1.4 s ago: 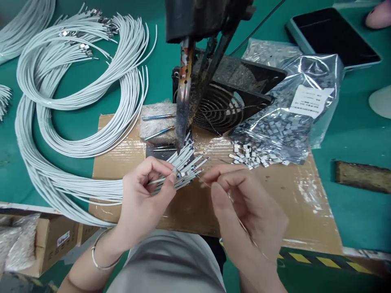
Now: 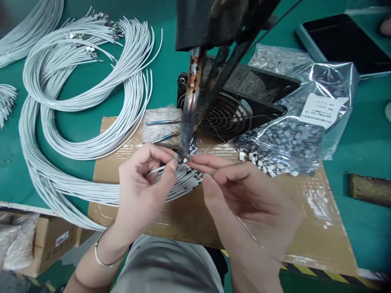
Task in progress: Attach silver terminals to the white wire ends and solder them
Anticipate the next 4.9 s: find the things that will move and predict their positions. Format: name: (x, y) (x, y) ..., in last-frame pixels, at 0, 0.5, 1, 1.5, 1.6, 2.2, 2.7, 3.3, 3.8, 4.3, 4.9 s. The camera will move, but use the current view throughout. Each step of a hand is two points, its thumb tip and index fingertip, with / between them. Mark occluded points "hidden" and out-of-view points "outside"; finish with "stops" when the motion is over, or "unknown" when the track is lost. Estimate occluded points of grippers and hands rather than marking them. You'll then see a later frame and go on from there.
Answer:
right hand: (202, 176)/(208, 190) (201, 176)/(209, 191) (199, 176)/(206, 189) (197, 181)/(207, 193) (196, 181)/(207, 192) (197, 180)/(204, 189) (198, 179)/(204, 188) (199, 176)/(203, 186) (197, 178)/(201, 184) stops

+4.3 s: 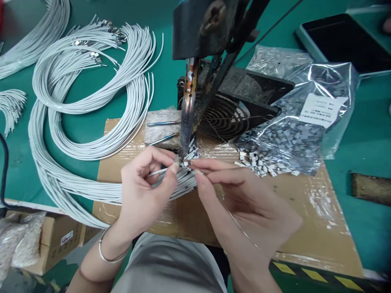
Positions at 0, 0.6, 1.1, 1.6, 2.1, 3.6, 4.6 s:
thin solder wire: (236, 222) (236, 222) (236, 229) (234, 229) outside (247, 253) (240, 256)
white wire with silver terminal: (158, 172) (159, 172) (159, 181) (160, 183) (131, 233) (173, 238) (173, 238)
small silver terminal: hidden hidden hidden hidden hidden (195, 205) (189, 214)
left hand: (180, 167)/(176, 172) (180, 167)/(176, 171) (176, 173)/(175, 177) (174, 174)/(177, 180) (179, 248)/(192, 250) (184, 204)/(183, 215) (188, 209)/(178, 219)
right hand: (195, 179)/(200, 181) (195, 177)/(198, 180) (193, 182)/(196, 188) (193, 180)/(196, 188) outside/(322, 183) (200, 205)/(194, 208) (192, 213)/(184, 213)

